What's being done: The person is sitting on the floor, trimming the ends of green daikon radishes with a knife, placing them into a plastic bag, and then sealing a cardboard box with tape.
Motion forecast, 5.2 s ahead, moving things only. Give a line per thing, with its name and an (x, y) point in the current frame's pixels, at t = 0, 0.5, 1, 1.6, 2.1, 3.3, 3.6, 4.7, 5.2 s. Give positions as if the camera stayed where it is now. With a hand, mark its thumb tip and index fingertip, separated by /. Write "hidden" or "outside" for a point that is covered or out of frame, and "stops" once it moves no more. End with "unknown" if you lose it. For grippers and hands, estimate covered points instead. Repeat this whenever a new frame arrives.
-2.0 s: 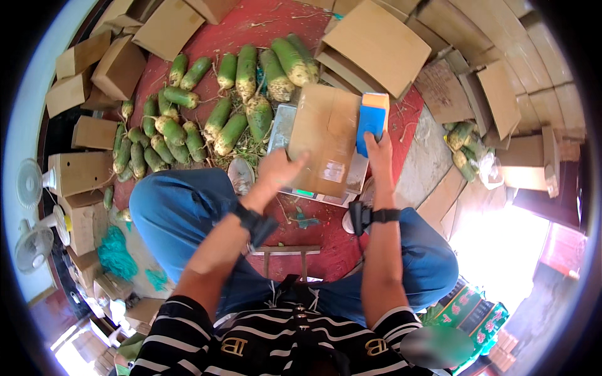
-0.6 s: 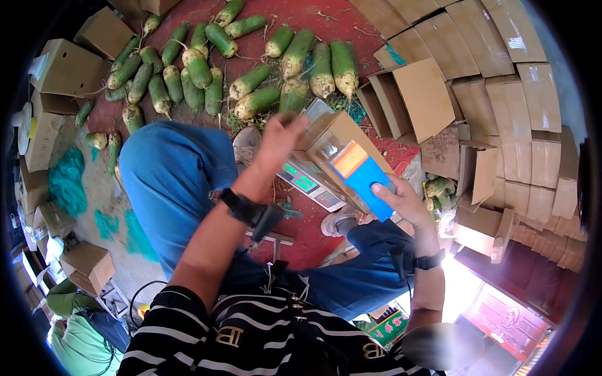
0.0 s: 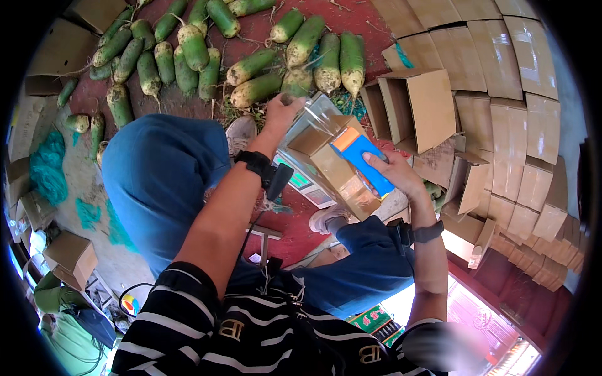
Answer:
taped cardboard box: (334, 164) (334, 164) (337, 161) (337, 162) (349, 166) (363, 171) (360, 169) (368, 179) (363, 176)
blue and orange tape dispenser: (362, 162) (360, 164) (360, 163) (361, 163) (357, 159) (383, 208) (382, 208) (389, 221) (386, 217)
left hand: (304, 99)/(296, 103) (318, 131)/(308, 129) (328, 130)/(326, 130) (327, 142)/(324, 130) (318, 154)/(325, 128) (348, 189)/(359, 159) (353, 214)/(367, 172) (347, 214)/(370, 177) (352, 219)/(374, 184)
right hand: (367, 156)/(366, 167) (364, 158)/(363, 171) (366, 158)/(364, 167) (367, 158)/(363, 167) (361, 154)/(357, 163) (387, 207)/(384, 213) (385, 203)/(384, 213) (395, 219)/(390, 223) (388, 214)/(388, 222)

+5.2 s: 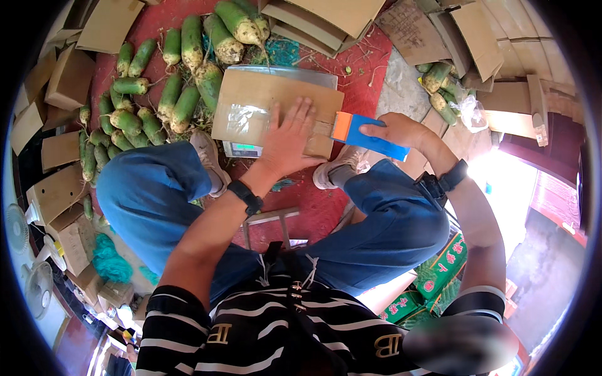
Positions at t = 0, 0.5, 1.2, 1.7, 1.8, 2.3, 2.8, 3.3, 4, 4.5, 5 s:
taped cardboard box: (277, 113) (269, 114) (264, 114) (261, 113) (261, 113) (262, 111) (259, 115) (260, 109) (265, 113) (259, 113) (275, 111)
blue and orange tape dispenser: (370, 135) (366, 136) (389, 149) (390, 149) (396, 152) (354, 139) (369, 121) (349, 90) (349, 103) (347, 104) (401, 88)
right hand: (363, 130)/(382, 139) (365, 135)/(376, 140) (393, 150)/(394, 151) (396, 150)/(399, 151) (402, 154)/(406, 153) (347, 134)/(360, 135) (363, 113)/(370, 111) (334, 100)/(341, 108) (329, 111)/(338, 113) (330, 111)/(337, 116) (407, 106)/(394, 109)

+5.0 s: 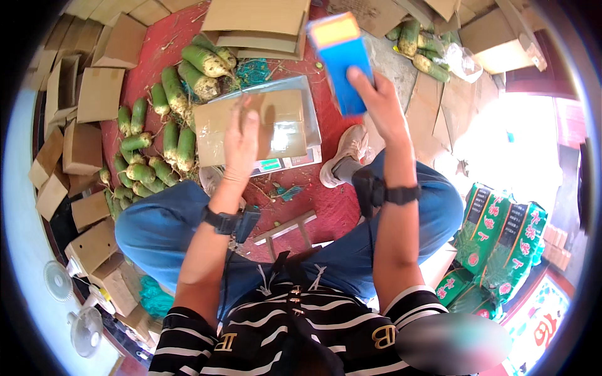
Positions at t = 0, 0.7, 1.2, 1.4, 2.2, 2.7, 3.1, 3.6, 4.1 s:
blue and orange tape dispenser: (342, 62) (294, 175) (270, 127) (264, 127) (270, 126) (337, 119) (338, 125) (352, 128) (327, 141)
left hand: (256, 112)/(254, 99) (250, 160)/(254, 157) (188, 135)/(191, 141) (207, 132)/(208, 138) (221, 120)/(212, 135) (220, 118)/(198, 120) (293, 114)/(276, 90) (301, 121)/(276, 90) (305, 121)/(284, 89)
right hand: (352, 77)/(348, 85) (296, 186)/(302, 169) (272, 127)/(290, 124) (258, 125)/(276, 121) (255, 128)/(278, 124) (334, 118)/(354, 114) (337, 122)/(352, 122) (353, 126)/(364, 123) (314, 132)/(326, 125)

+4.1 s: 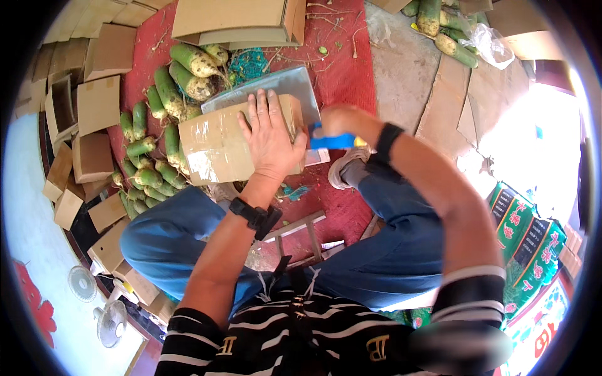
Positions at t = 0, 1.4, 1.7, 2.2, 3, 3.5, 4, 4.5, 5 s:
taped cardboard box: (242, 139) (243, 140) (241, 138) (245, 121) (244, 125) (237, 135) (241, 136) (241, 137) (249, 134)
blue and orange tape dispenser: (334, 138) (356, 54) (346, 35) (480, 294) (432, 293) stops
left hand: (299, 128)/(269, 93) (281, 114)/(264, 93) (245, 134)/(226, 111) (192, 128)/(185, 130) (194, 134)/(197, 141) (191, 145)/(200, 145) (186, 147)/(194, 148) (182, 151)/(192, 150) (210, 156)/(216, 153)
right hand: (315, 134)/(331, 123) (336, 67)/(347, 72) (411, 17)/(397, 7) (472, 287)/(476, 288) (413, 205)/(424, 184) (250, 121)/(263, 91) (300, 102)/(299, 91) (309, 113)/(322, 99) (288, 98)/(293, 82)

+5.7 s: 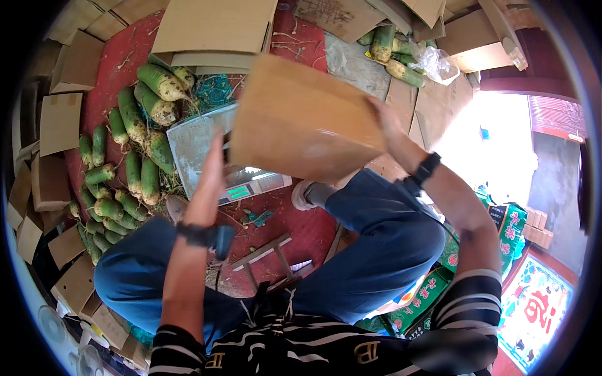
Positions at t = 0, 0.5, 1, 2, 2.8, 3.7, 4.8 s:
taped cardboard box: (306, 119) (391, 121) (399, 110) stops
open empty cardboard box: (214, 30) (214, 30) (214, 30) (184, 61) (214, 170) (215, 147) (209, 162)
left hand: (220, 130)/(238, 136) (338, 138)/(335, 147) (262, 198)/(262, 189) (98, 182)/(115, 166) (153, 182)/(149, 169) (156, 168)/(154, 164) (134, 171)/(124, 151)
right hand: (367, 98)/(356, 99) (414, 144)/(415, 140) (370, 113)/(371, 111) (216, 35)/(227, 28) (197, 209)/(191, 205) outside (407, 234)/(408, 230)

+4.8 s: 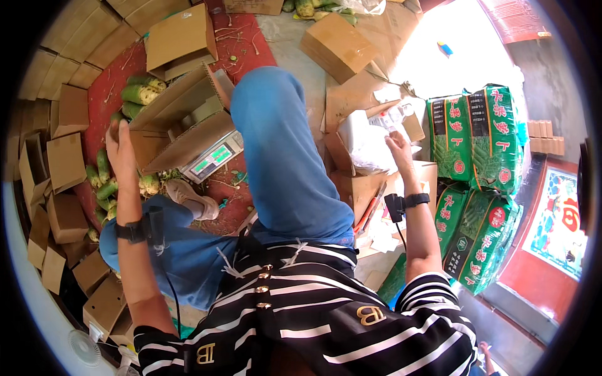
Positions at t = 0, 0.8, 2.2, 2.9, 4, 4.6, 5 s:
clear plastic bag: (367, 141) (365, 141) (309, 91) (221, 126) (172, 141) (109, 152) (122, 199)
left hand: (123, 123)/(117, 121) (319, 116)/(315, 88) (284, 59)/(284, 58) (169, 126)/(186, 121) (141, 177)/(130, 179) (86, 222)/(86, 231) (129, 175)/(93, 165)
right hand: (384, 139)/(385, 136) (379, 146)/(379, 136) (378, 147)/(389, 134) (269, 71)/(273, 88) (171, 127)/(193, 119) outside/(210, 0) (113, 168)/(124, 152)

